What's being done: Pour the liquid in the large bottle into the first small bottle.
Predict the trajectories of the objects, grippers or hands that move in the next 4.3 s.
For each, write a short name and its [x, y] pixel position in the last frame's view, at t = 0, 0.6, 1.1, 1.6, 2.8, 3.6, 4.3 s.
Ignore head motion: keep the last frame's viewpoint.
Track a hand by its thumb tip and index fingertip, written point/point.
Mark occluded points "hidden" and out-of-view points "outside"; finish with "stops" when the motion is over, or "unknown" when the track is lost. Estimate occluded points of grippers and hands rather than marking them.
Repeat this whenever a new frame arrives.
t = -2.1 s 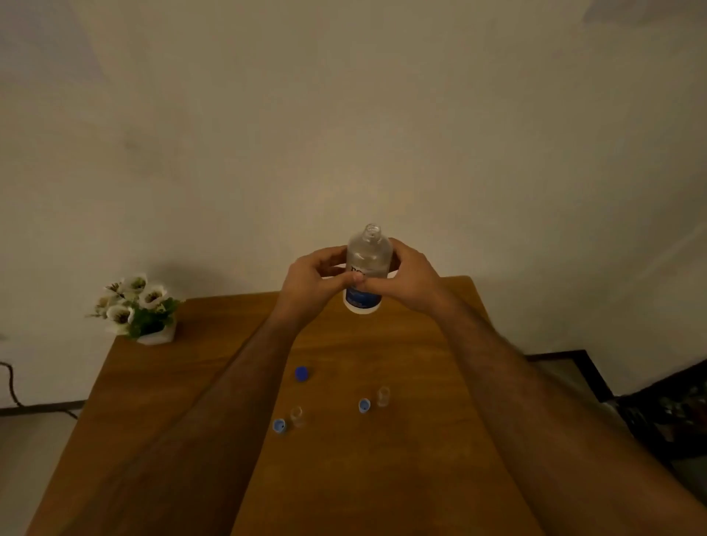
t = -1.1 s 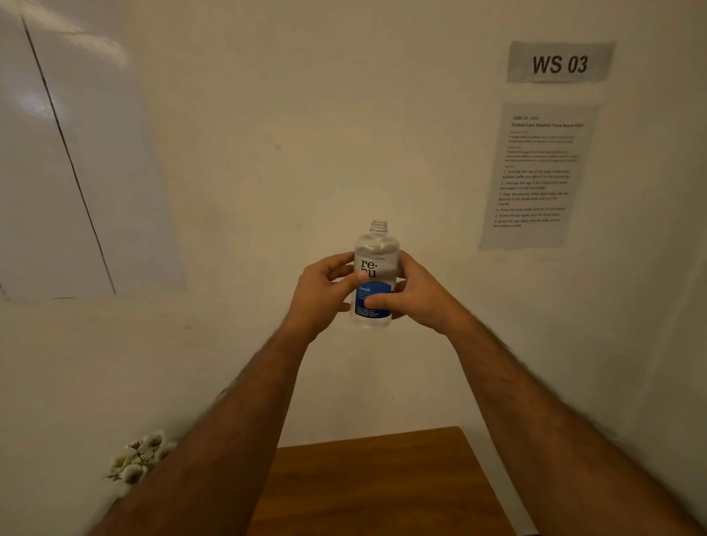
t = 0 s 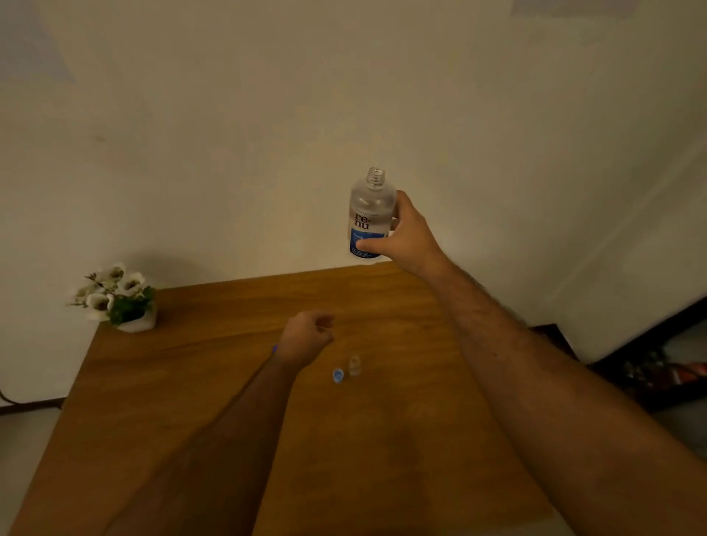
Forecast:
large clear Renu bottle with blue label: [371, 218] [371, 278] [370, 269] [357, 164] outside outside outside
small clear bottle: [355, 365] [355, 368] [348, 339] [314, 210] outside outside outside
left hand: [330, 335]/[331, 315] [360, 373]/[348, 350] [357, 344]/[351, 332] [325, 217]/[320, 204] outside outside outside
right hand: [356, 245]/[376, 200] [358, 299]/[378, 258] [356, 293]/[376, 250] [339, 193]/[365, 143] outside [346, 20]/outside [357, 6]/outside

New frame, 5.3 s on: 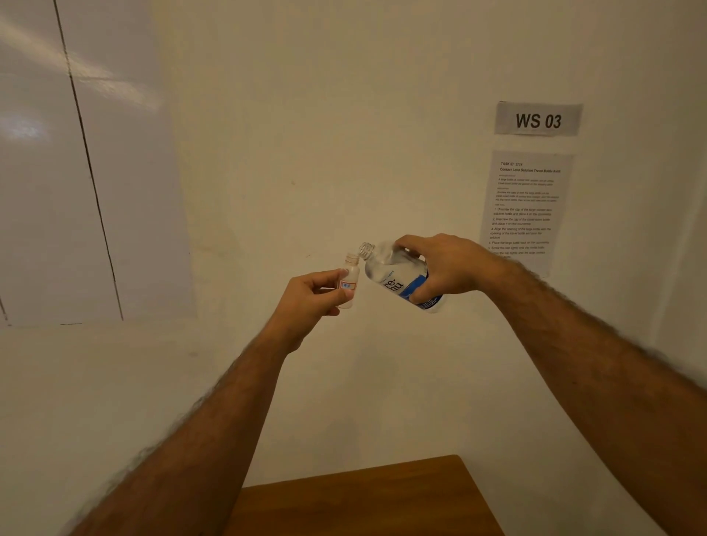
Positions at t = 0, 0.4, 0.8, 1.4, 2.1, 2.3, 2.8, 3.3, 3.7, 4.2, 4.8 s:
large clear Renu bottle with blue label: [402, 275] [405, 272] [407, 268] [409, 264] [413, 261] [414, 260] [414, 258] stops
right hand: [408, 299]/[395, 247] [414, 294]/[396, 243] [417, 289]/[398, 241] [422, 284]/[402, 238] [425, 280]/[403, 233] [426, 278]/[402, 231] stops

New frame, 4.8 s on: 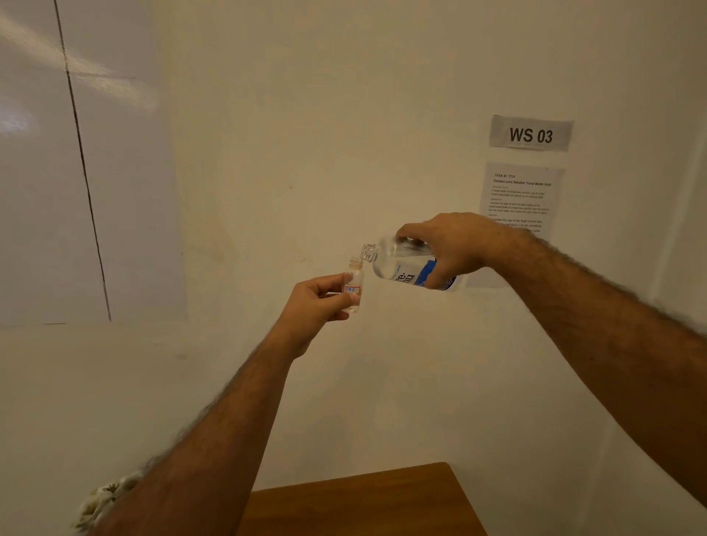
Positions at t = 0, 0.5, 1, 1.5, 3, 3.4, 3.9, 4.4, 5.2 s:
large clear Renu bottle with blue label: [411, 263] [411, 263] [412, 261] [412, 260] [406, 267] [400, 289] [398, 317] [398, 356] [384, 445]
small clear bottle: [352, 285] [352, 284] [352, 283] [352, 282] [350, 282] [353, 288] [358, 307] [359, 342] [348, 431]
left hand: [355, 298]/[354, 277] [355, 297]/[355, 274] [356, 296]/[358, 273] [355, 294]/[358, 273] [354, 293]/[358, 272] [358, 300]/[361, 281] [362, 316]/[365, 299] [362, 353]/[362, 334] [354, 446]/[353, 424]
right hand: [424, 284]/[399, 237] [425, 282]/[400, 235] [424, 283]/[399, 236] [424, 280]/[399, 234] [417, 288]/[396, 241] [405, 315]/[396, 268] [396, 344]/[394, 297] [388, 380]/[398, 336] [373, 469]/[387, 423]

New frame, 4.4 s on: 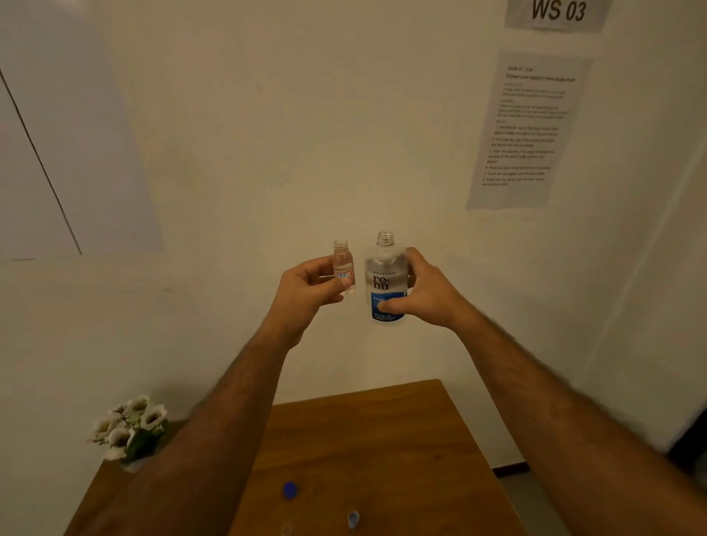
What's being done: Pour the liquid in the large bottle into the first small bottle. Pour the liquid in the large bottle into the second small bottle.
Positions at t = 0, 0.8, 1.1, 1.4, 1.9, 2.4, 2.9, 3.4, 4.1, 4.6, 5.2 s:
large clear Renu bottle with blue label: [387, 281] [375, 367] [371, 391] [365, 417] [360, 445] [359, 455] stops
small clear bottle: [344, 266] [338, 354] [339, 380] [338, 404] [336, 441] [338, 458] [349, 470] [385, 498] [392, 505] stops
left hand: [347, 278]/[347, 257] [344, 368]/[341, 348] [344, 393]/[341, 374] [344, 418]/[340, 399] [342, 454]/[337, 436] [344, 473]/[339, 451] [354, 484]/[350, 462] [388, 516]/[386, 491] [391, 514]/[390, 492] [391, 517]/[383, 495] [357, 474]/[344, 439]
right hand: [377, 305]/[388, 260] [364, 388]/[379, 346] [359, 413]/[374, 371] [354, 441]/[367, 397] [350, 470]/[364, 427] [348, 480]/[363, 436] [368, 476]/[376, 446] [383, 512]/[382, 490] [390, 514]/[386, 493] [395, 518]/[397, 481] [361, 482]/[362, 437]

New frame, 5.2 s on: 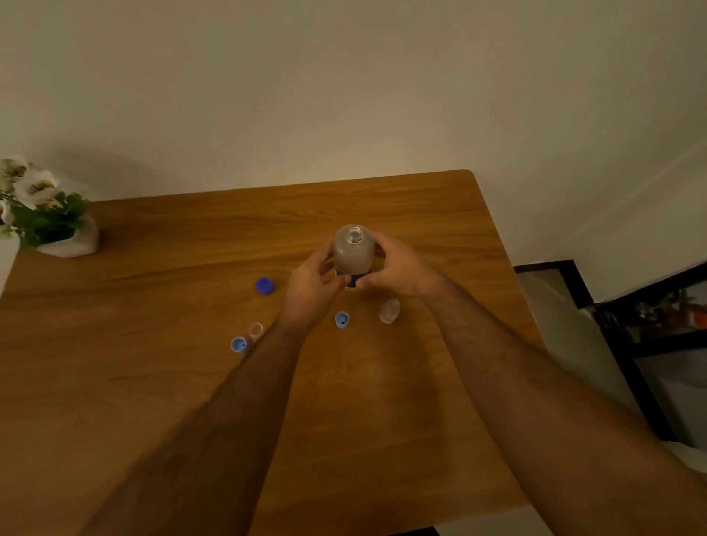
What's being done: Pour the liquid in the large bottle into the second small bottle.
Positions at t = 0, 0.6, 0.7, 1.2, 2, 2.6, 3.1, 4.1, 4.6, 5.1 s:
large clear Renu bottle with blue label: [353, 255] [343, 226] [336, 214] [289, 95] hidden outside [268, 91] [293, 227] [297, 172] outside
small clear bottle: [257, 333] [257, 333] [257, 333] [257, 333] [257, 333] [257, 333] [257, 333] [260, 328] [246, 268] outside
left hand: [350, 277]/[334, 236] [338, 243]/[324, 198] [329, 232]/[316, 185] [264, 101]/[248, 44] unknown
right hand: [355, 286]/[360, 235] [331, 250]/[339, 196] [324, 238]/[332, 181] [274, 112]/[294, 44] unknown

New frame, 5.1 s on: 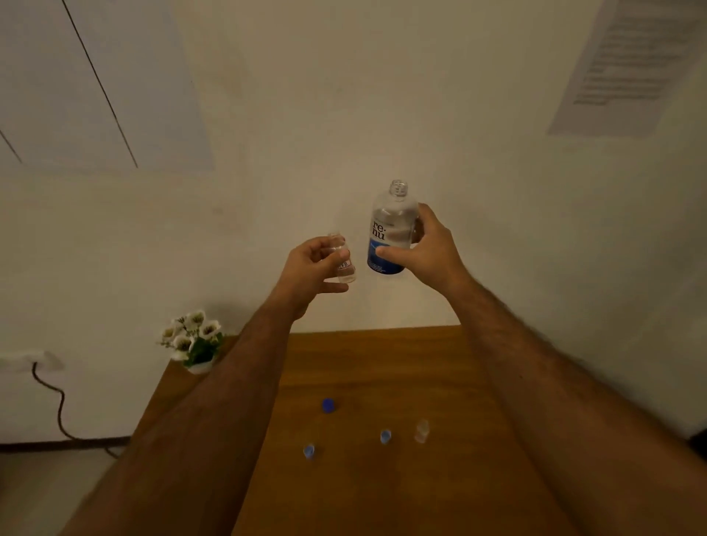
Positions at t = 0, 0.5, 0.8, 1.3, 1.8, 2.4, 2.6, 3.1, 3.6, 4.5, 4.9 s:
large clear Renu bottle with blue label: [392, 230] [414, 152] [424, 131] [434, 129] [441, 124] [447, 117] [449, 113] [452, 109] [456, 107] [458, 101] [457, 101]
small clear bottle: [342, 259] [363, 162] [367, 134] [374, 119] [381, 116] [381, 121] [380, 122] [380, 126] stops
left hand: [347, 253]/[344, 244] [371, 180]/[365, 147] [371, 159]/[368, 117] [372, 152]/[374, 122] [381, 149]/[381, 117] [381, 155]/[385, 118] [380, 157]/[386, 118] stops
right hand: [378, 249]/[398, 211] [401, 174]/[418, 126] [412, 155]/[431, 104] [428, 156]/[436, 94] [439, 149]/[442, 85] [448, 143]/[443, 77] [453, 139]/[442, 75] [457, 136]/[442, 74] [461, 133]/[441, 70] [464, 126]/[442, 61] [462, 128]/[440, 60]

